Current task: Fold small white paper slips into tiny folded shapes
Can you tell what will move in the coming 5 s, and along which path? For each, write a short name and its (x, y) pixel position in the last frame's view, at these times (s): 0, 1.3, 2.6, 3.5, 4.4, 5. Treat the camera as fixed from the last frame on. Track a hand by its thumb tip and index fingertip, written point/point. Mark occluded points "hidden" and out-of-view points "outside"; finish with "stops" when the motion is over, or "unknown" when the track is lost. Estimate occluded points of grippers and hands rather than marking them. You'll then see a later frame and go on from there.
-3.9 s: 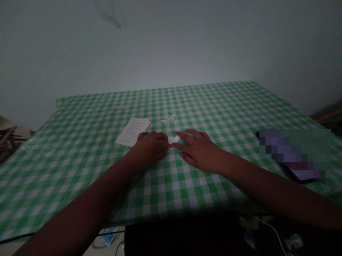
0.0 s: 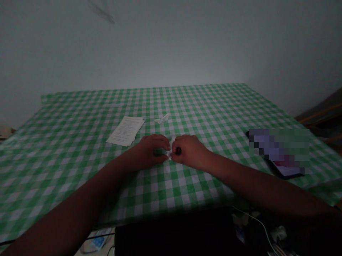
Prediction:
left hand: (167, 157)/(172, 153) (167, 157)/(171, 152) (164, 149)/(164, 143) (165, 145)/(167, 143) (160, 150)/(164, 148) (163, 147)/(165, 147)
right hand: (172, 154)/(174, 155) (175, 146)/(177, 147) (172, 151)/(171, 135) (172, 144)/(171, 139) (175, 145)/(175, 145) (175, 146)/(173, 145)

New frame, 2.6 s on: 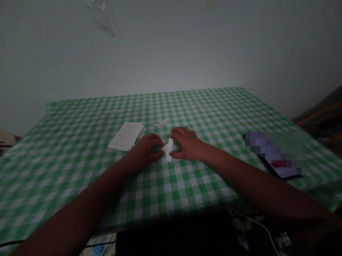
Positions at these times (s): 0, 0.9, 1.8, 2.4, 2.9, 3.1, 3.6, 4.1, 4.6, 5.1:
left hand: (164, 153)/(164, 147) (165, 149)/(166, 147) (159, 154)/(164, 152) (162, 151)/(165, 151) (161, 153)/(165, 154) (162, 154)/(165, 155) (163, 153)/(165, 156) (163, 154)/(166, 153) (163, 157)/(167, 152) (164, 157)/(163, 150)
right hand: (172, 155)/(170, 140) (171, 148)/(169, 144) (174, 149)/(174, 149) (174, 150)/(172, 149) (174, 153)/(170, 154) (175, 155)/(169, 156) (179, 160)/(168, 158) (178, 161)/(169, 157) (171, 160)/(173, 156) (173, 160)/(166, 160)

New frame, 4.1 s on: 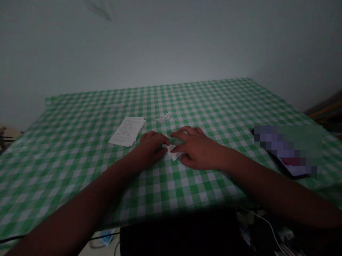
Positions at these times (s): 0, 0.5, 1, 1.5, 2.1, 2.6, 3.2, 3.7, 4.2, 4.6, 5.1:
left hand: (166, 150)/(168, 149) (165, 153)/(169, 148) (166, 153)/(166, 146) (162, 153)/(164, 150) (160, 158)/(171, 159) (163, 156)/(163, 157) (163, 153)/(167, 148) (163, 153)/(168, 152) (163, 152)/(168, 153) (163, 152)/(169, 153) (167, 155)/(177, 150)
right hand: (181, 158)/(172, 153) (173, 156)/(175, 152) (176, 156)/(169, 156) (176, 156)/(168, 155) (176, 155)/(172, 156) (188, 143)/(181, 142) (181, 146)/(179, 140) (183, 147)/(177, 144) (180, 145)/(177, 142) (178, 143)/(178, 141) (177, 145)/(178, 141)

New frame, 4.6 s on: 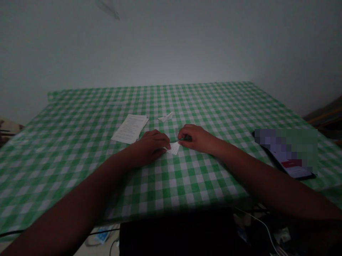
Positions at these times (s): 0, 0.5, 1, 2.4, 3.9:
left hand: (165, 150)/(171, 151) (169, 153)/(179, 148) (168, 154)/(179, 148) (162, 151)/(171, 145) (165, 150)/(168, 148)
right hand: (180, 142)/(180, 140) (179, 144)/(180, 140) (180, 140)/(179, 139) (179, 143)/(177, 143) (180, 149)/(179, 148)

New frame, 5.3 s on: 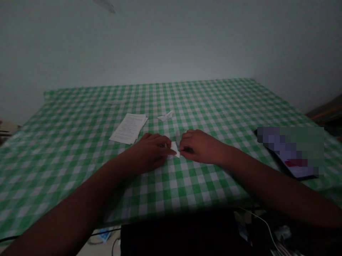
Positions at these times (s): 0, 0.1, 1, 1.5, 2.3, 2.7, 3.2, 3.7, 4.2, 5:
left hand: (164, 158)/(176, 156) (164, 158)/(177, 156) (166, 161)/(178, 154) (163, 161)/(175, 154) (161, 163)/(176, 157) stops

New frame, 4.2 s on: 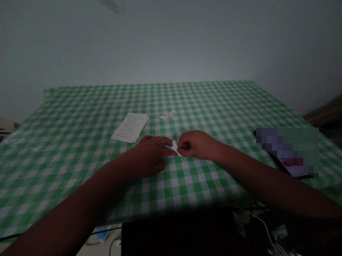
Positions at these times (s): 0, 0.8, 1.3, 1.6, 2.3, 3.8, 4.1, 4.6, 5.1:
small folded white paper slip: (175, 147) (174, 147) (176, 143) (171, 143) (169, 143) (176, 143) (175, 142) (173, 140) (173, 139)
left hand: (160, 162)/(177, 156) (161, 161)/(177, 156) (169, 158)/(182, 151) (165, 152)/(179, 145) (166, 149)/(161, 148) (170, 152)/(177, 149) (176, 152)/(174, 147) (170, 147)/(170, 143) (170, 146)/(168, 146)
right hand: (179, 151)/(180, 151) (178, 149)/(180, 148) (183, 141)/(183, 141) (180, 145)/(179, 146) (178, 155)/(171, 146) (178, 147)/(175, 142) (175, 147)/(175, 142) (177, 147)/(174, 143) (178, 145)/(174, 144)

